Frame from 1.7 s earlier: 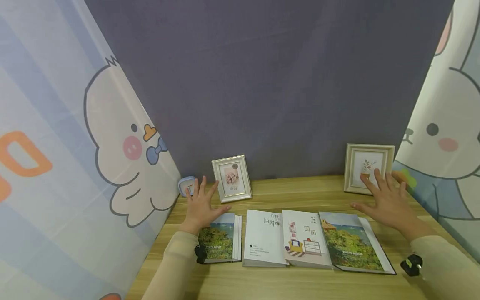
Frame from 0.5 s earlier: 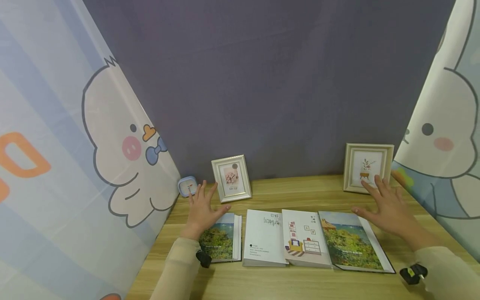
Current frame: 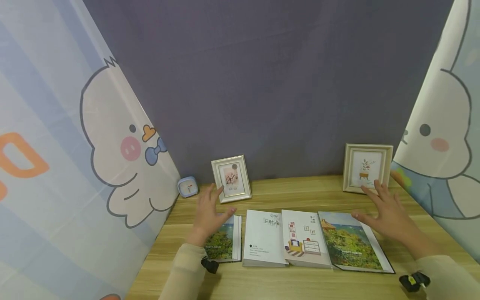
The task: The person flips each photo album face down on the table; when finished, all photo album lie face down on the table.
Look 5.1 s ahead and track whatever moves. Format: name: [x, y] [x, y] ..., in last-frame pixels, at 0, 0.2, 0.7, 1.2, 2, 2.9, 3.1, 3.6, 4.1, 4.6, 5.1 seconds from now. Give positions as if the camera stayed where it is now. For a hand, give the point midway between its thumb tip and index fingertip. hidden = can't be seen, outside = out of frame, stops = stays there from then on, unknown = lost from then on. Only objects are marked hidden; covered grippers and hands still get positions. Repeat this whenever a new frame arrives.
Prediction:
left hand: [227, 200] [231, 201] [244, 203] [256, 207] [282, 215] [310, 224] [313, 225] [319, 230] [328, 235] [333, 240] [334, 242]
right hand: [364, 202] [365, 204] [366, 208] [365, 214] [359, 226] [358, 232] [358, 234] [356, 240] [358, 246] stops

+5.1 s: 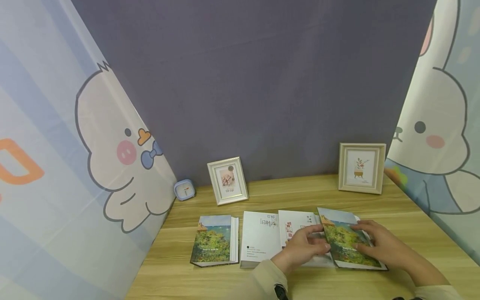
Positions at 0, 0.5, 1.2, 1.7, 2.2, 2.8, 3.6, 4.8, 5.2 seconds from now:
green landscape-cover photo album: [348, 238] [346, 235] [342, 231] [339, 229] [339, 228] [347, 227] [355, 230] [360, 232] [361, 232]
left hand: [331, 241] [334, 240] [335, 237] [337, 236] [339, 236] [345, 236] [354, 244] [357, 249] [357, 252]
right hand: [355, 242] [355, 235] [353, 231] [351, 232] [353, 232] [359, 226] [374, 219] [379, 223] [380, 222]

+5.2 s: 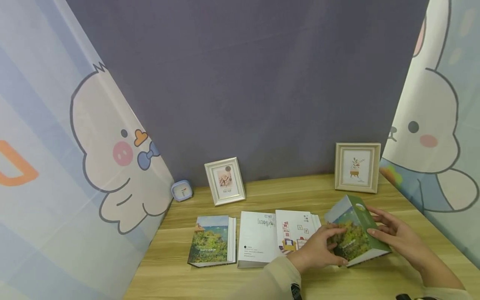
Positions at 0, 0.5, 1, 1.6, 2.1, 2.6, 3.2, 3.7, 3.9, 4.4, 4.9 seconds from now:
right hand: [375, 220] [380, 224] [378, 228] [378, 232] [377, 234] [377, 236] [377, 235] [373, 229] [371, 226] [357, 224] [341, 224]

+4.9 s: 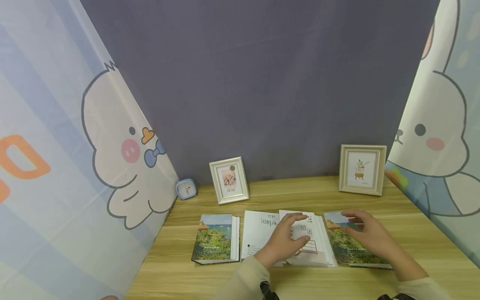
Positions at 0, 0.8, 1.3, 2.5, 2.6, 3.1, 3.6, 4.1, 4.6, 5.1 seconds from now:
left hand: [311, 230] [292, 232] [285, 233] [286, 246] [287, 246] [288, 245] [287, 238] [290, 241] [290, 238] [289, 238]
right hand: [345, 225] [322, 231] [310, 236] [316, 246] [315, 246] [314, 245] [311, 243] [311, 242] [310, 240] [308, 237]

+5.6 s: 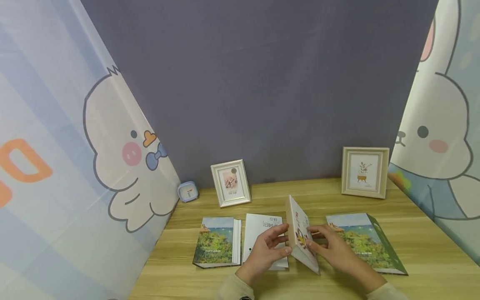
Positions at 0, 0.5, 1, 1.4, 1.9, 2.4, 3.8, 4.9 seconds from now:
pale pink photo album with furniture drawing: [301, 233] [299, 232] [298, 232] [302, 231] [308, 231] [312, 232] [313, 236] [310, 238]
left hand: [291, 241] [292, 240] [293, 241] [297, 243] [303, 243] [308, 245] [313, 252] [308, 257]
right hand: [308, 239] [307, 238] [307, 236] [312, 233] [319, 229] [328, 229] [335, 233] [332, 244]

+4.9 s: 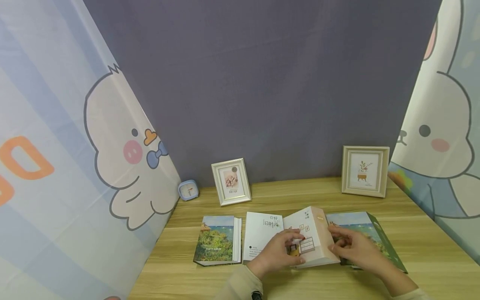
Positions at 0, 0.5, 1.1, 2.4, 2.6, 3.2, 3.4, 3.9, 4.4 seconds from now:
left hand: [308, 255] [308, 257] [308, 257] [311, 261] [311, 261] [292, 241] [278, 235] [254, 232] [245, 232]
right hand: [332, 242] [330, 249] [330, 251] [332, 257] [332, 257] [324, 245] [315, 242] [296, 238] [284, 242]

